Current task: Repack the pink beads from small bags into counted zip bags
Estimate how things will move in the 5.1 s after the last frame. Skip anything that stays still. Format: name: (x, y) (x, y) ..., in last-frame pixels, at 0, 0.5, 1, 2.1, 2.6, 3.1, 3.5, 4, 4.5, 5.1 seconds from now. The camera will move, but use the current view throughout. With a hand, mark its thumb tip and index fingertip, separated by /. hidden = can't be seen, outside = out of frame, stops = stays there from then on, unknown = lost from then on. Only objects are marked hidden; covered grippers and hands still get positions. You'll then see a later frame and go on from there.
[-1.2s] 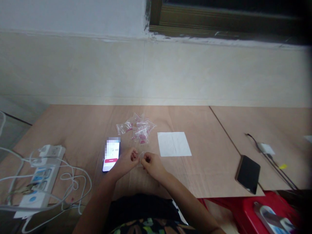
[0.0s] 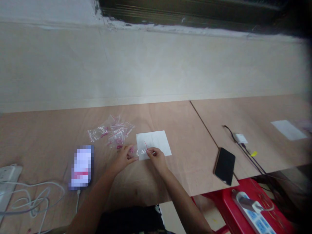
small clear zip bag: (138, 151) (139, 149) (141, 147) (142, 147) (131, 164) (122, 178) (124, 179) (121, 176) (122, 174) (122, 170)
left hand: (137, 158)/(135, 147) (136, 151)/(135, 142) (136, 147)/(136, 139) (137, 144)/(137, 136) (119, 163)/(119, 155) (111, 175)/(114, 177) (111, 177)/(115, 179) (111, 172)/(113, 175) (107, 173)/(109, 177) (112, 164)/(109, 169)
right hand: (147, 151)/(148, 152) (148, 149)/(148, 153) (148, 148)/(149, 152) (150, 148)/(151, 149) (140, 156)/(138, 155) (117, 174)/(120, 174) (112, 175)/(117, 175) (112, 171)/(116, 173) (116, 171)/(118, 171) (124, 160)/(126, 163)

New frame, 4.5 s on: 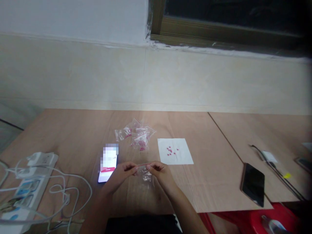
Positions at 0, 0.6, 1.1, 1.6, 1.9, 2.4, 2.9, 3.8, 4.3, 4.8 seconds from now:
small clear zip bag: (145, 174) (143, 171) (147, 164) (151, 170) stops
small clear zip bag: (141, 143) (141, 143) (140, 141) (143, 154) (147, 164) (147, 165) (147, 162) (148, 158) (159, 153) (161, 149)
left hand: (138, 168)/(138, 173) (139, 162)/(135, 167) (136, 140)/(136, 141) (142, 158)/(142, 158) (147, 172)/(146, 175) (148, 170)/(147, 176) (143, 171)/(142, 174) (148, 164)/(147, 153) (157, 157)/(157, 148) (161, 152)/(160, 143)
right hand: (148, 166)/(147, 168) (150, 159)/(151, 163) (153, 149)/(154, 148) (143, 151)/(144, 155) (144, 164)/(149, 168) (146, 169)/(149, 171) (147, 171)/(149, 173) (160, 158)/(160, 155) (169, 154)/(169, 156) (170, 152)/(171, 154)

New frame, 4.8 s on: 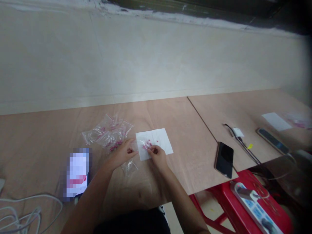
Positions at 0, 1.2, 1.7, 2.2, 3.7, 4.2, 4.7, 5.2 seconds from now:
small clear zip bag: (140, 146) (143, 143) (146, 142) (145, 142) (117, 175) (118, 173) (120, 164) hidden
small clear zip bag: hidden hidden hidden hidden hidden (92, 140) (92, 139) (103, 167)
left hand: (137, 152)/(137, 141) (138, 143)/(137, 137) (142, 143)/(141, 136) (141, 142)/(140, 135) (111, 176)/(115, 179) (110, 178)/(114, 180) (97, 142)/(99, 141) (107, 166)/(107, 171)
right hand: (148, 149)/(150, 149) (150, 150)/(151, 151) (151, 148)/(150, 151) (151, 148)/(151, 151) (116, 176)/(119, 176) (123, 171)/(127, 173) (126, 153)/(124, 151) (111, 159)/(112, 165)

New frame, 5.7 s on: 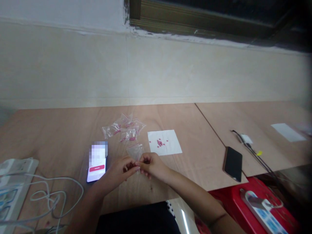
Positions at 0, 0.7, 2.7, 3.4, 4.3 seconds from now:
small clear zip bag: (135, 155) (137, 156) (155, 141) (158, 140) (143, 158)
left hand: (139, 168)/(136, 172) (132, 158)/(127, 165) unknown
right hand: (134, 164)/(140, 167) (143, 161)/(146, 163) (161, 144)/(161, 150) (162, 145)/(163, 146) (149, 151)/(150, 153)

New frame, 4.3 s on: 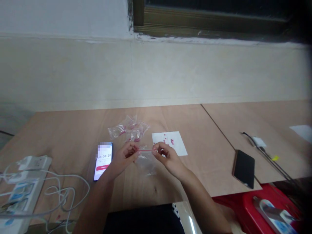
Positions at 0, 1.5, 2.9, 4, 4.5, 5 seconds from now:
small clear zip bag: (146, 158) (122, 174) (128, 163) (133, 151) stops
left hand: (141, 152)/(140, 152) (137, 162)/(135, 168) (139, 159)/(139, 165) unknown
right hand: (152, 152)/(153, 154) (142, 160)/(145, 163) (138, 158)/(141, 159) (148, 146)/(147, 145) (131, 132)/(130, 128) (131, 136)/(130, 132)

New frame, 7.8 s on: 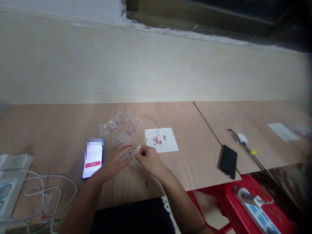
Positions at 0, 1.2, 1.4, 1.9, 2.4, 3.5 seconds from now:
small clear zip bag: (133, 155) (146, 144) (148, 142) (150, 140) (150, 138) (152, 138)
left hand: (130, 159)/(135, 149) (143, 148)/(140, 139) (143, 143)/(140, 138) (145, 139)/(142, 136) (145, 137)/(144, 141) (149, 137)/(146, 143)
right hand: (137, 156)/(140, 159) (155, 144)/(156, 148) (156, 143)/(157, 147) stops

